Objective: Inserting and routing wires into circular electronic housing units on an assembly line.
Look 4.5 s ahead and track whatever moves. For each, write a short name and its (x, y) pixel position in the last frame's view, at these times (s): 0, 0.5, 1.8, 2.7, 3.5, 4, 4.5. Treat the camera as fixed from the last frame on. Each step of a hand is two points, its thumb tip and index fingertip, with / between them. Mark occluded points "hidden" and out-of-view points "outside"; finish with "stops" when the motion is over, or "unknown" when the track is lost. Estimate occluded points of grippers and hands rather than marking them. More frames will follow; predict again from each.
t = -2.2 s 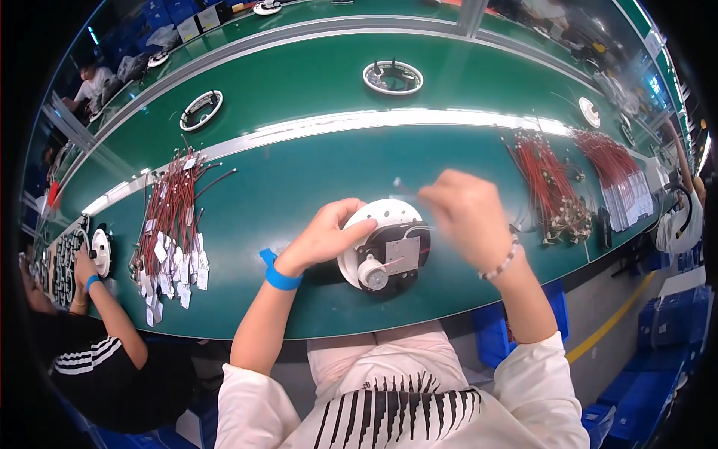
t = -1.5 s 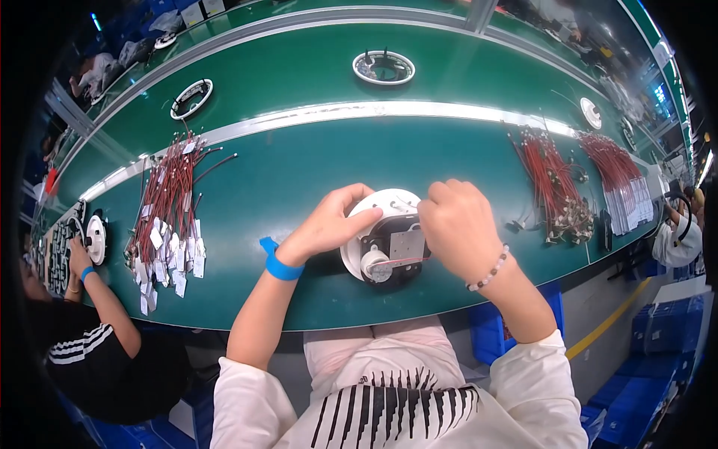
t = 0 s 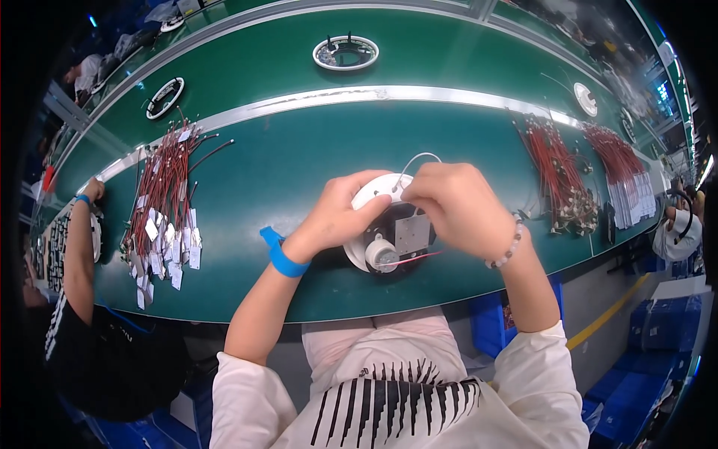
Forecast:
white round housing with black motor assembly: (388, 224) (392, 223) (400, 225) (405, 214) (404, 223) (404, 225) (396, 225)
left hand: (389, 198)/(394, 179) (390, 197)/(396, 178) (402, 200)/(407, 179) (390, 190)/(412, 179) (392, 206)/(401, 197) (324, 165)/(330, 168) (309, 143)/(315, 144)
right hand: (422, 198)/(414, 196) (429, 191)/(425, 189) (418, 187)/(423, 186) (428, 190)/(424, 187) (420, 192)/(421, 188) (403, 162)/(409, 196) (404, 168)/(405, 190)

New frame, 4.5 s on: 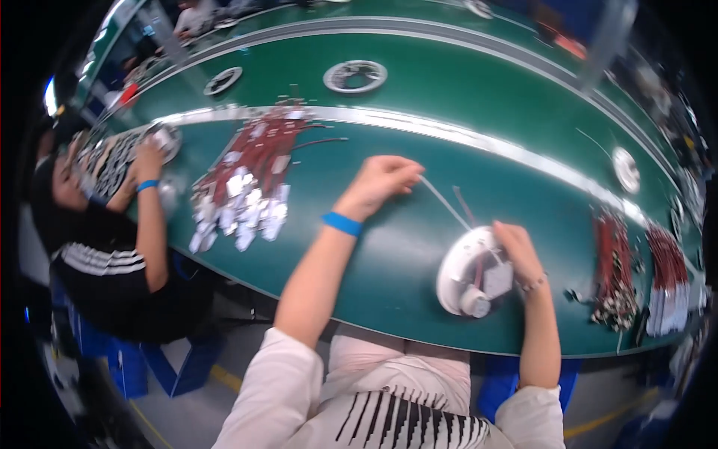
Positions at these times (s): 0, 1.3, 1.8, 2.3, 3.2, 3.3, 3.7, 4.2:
white round housing with black motor assembly: (475, 272) (476, 261) (470, 258) stops
red wire with white label: hidden (194, 107) (209, 103) (416, 146) (508, 334) (505, 336) (503, 349) (480, 337)
red wire with small circuit board: hidden hidden hidden (625, 276) (538, 319) (539, 326) (534, 336) (480, 332)
left hand: (417, 169)/(419, 171) (205, 109)/(200, 107) (227, 160)/(235, 154) (397, 240)/(394, 246) (466, 347)/(462, 350) (462, 351)/(456, 352) (461, 354)/(458, 357) (473, 326)/(477, 320)
right hand: (493, 222)/(487, 242) (501, 215)/(491, 228) (592, 284)/(594, 280) (622, 274)/(618, 280) (538, 327)/(526, 327) (540, 327)/(530, 330) (542, 331)/(533, 319) (483, 339)/(475, 335)

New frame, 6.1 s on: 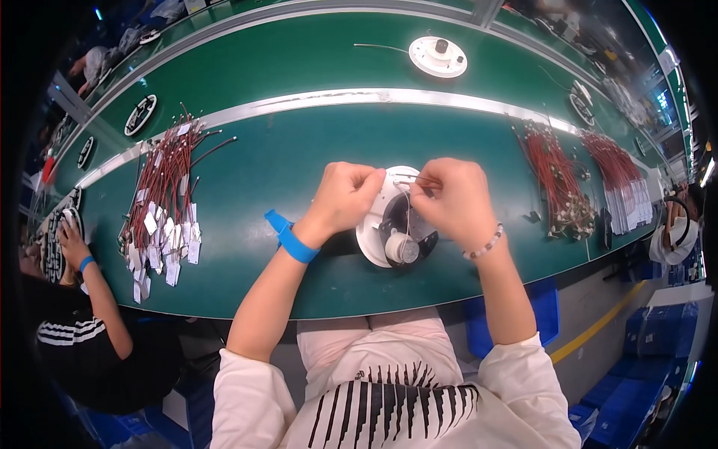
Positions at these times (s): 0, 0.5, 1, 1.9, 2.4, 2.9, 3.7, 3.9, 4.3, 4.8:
white round housing with black motor assembly: (396, 221) (404, 218) (405, 219) (406, 214) (415, 217) (403, 212) (414, 216) stops
red wire with white label: (435, 189) (435, 187) (437, 206) (434, 209) hidden hidden (438, 187) (440, 190) (418, 191) (379, 186)
red wire with small circuit board: (432, 184) (427, 176) (456, 178) (422, 189) hidden hidden (424, 182) (426, 186) (413, 187) (367, 187)
left hand: (380, 174)/(375, 186) (382, 168)/(394, 176) (377, 168)/(384, 187) (385, 169)/(390, 183) (393, 182)/(404, 188) (373, 180)/(379, 186) (382, 180)/(389, 185) (383, 179)/(390, 184) (381, 189)/(391, 186) (340, 179)/(344, 188)
right hand: (418, 186)/(427, 182) (409, 184)/(412, 181) (442, 155)/(439, 161) (402, 181)/(414, 180) (419, 174)/(422, 166) (396, 175)/(389, 164) (450, 181)/(447, 190) (457, 183)/(457, 193) (432, 192)/(431, 188) (409, 170)/(405, 175)

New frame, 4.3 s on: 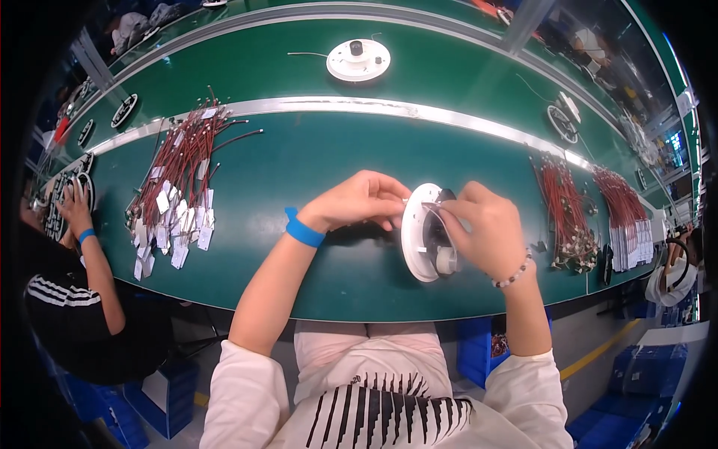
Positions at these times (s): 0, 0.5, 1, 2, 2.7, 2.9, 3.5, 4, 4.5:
white round housing with black motor assembly: (430, 233) (431, 237) (437, 239) (433, 245) (208, 133) (119, 139) (122, 165) stops
white round housing with black motor assembly: (358, 61) (358, 61) (358, 61) (358, 61) (358, 61) (358, 61) (358, 61) (295, 18) (421, 182)
red wire with white label: (440, 210) (401, 200) (373, 234) (377, 223) hidden hidden hidden hidden hidden
red wire with small circuit board: (435, 205) (390, 199) (362, 240) (374, 232) hidden hidden hidden hidden hidden
left hand: (405, 203)/(414, 202) (365, 188)/(367, 197) (332, 190)/(327, 184) (354, 227)/(359, 169) (211, 151)/(201, 156) (129, 149)/(120, 153) (185, 118)/(181, 113) (251, 77)/(249, 72) (378, 215)/(379, 207)
right hand: (453, 212)/(453, 208) (433, 188)/(428, 193) (442, 191)/(434, 196) (444, 206)/(434, 203) (439, 215)/(437, 219) (442, 209)/(440, 216) (445, 208)/(443, 215) (431, 213)/(430, 217) (456, 175)/(443, 158)

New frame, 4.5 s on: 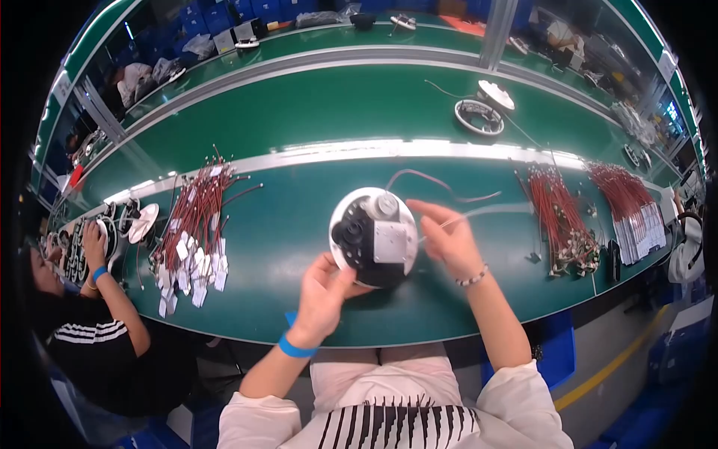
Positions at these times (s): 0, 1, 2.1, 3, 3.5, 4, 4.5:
white round housing with black motor assembly: (374, 237) (390, 313) (398, 313) (397, 320) (396, 323) (384, 316) (392, 305)
left hand: (353, 263)/(355, 256) (400, 352)/(394, 336) (378, 278)/(377, 274) (398, 289)/(411, 271) (396, 288)/(405, 280) (384, 278)/(395, 272) (336, 205)/(343, 197)
right hand: (420, 219)/(410, 204) (397, 278)/(398, 276) (440, 293)/(437, 290) (418, 284)/(422, 277) (411, 289)/(417, 279) (401, 288)/(405, 279) (426, 271)/(410, 264)

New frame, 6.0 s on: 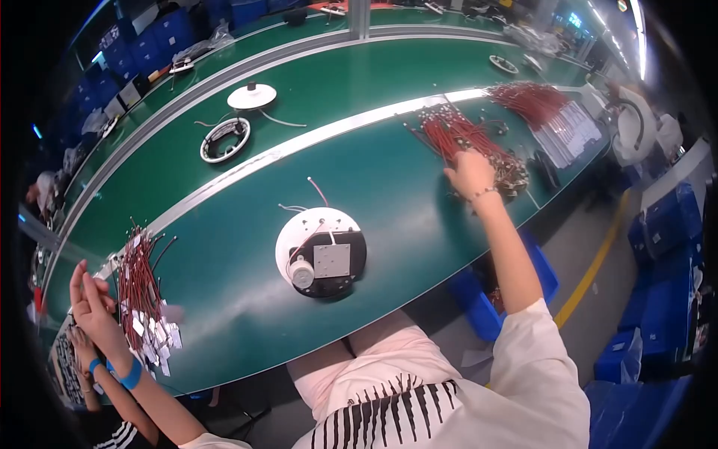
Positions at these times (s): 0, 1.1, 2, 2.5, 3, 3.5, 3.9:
white round housing with black motor assembly: (321, 253) (321, 253) (321, 253) (326, 252) (336, 256) (342, 256) (343, 258)
red wire with white label: (107, 292) (267, 246) (388, 254) (377, 228) (359, 225) (355, 220) (352, 227)
red wire with small circuit board: hidden (292, 267) (385, 249) (370, 223) (348, 223) (344, 216) (338, 219)
left hand: (90, 270)/(86, 253) (272, 252)/(281, 258) (288, 193)/(304, 183) (298, 201)/(325, 217) (310, 221)/(327, 235) (313, 224)/(317, 241) (306, 216)/(332, 225)
right hand: (452, 169)/(461, 164) (309, 331)/(320, 321) (376, 218)/(361, 220) (350, 219)/(356, 210) (346, 222)/(345, 194) (345, 214)/(346, 186) (339, 220)/(343, 195)

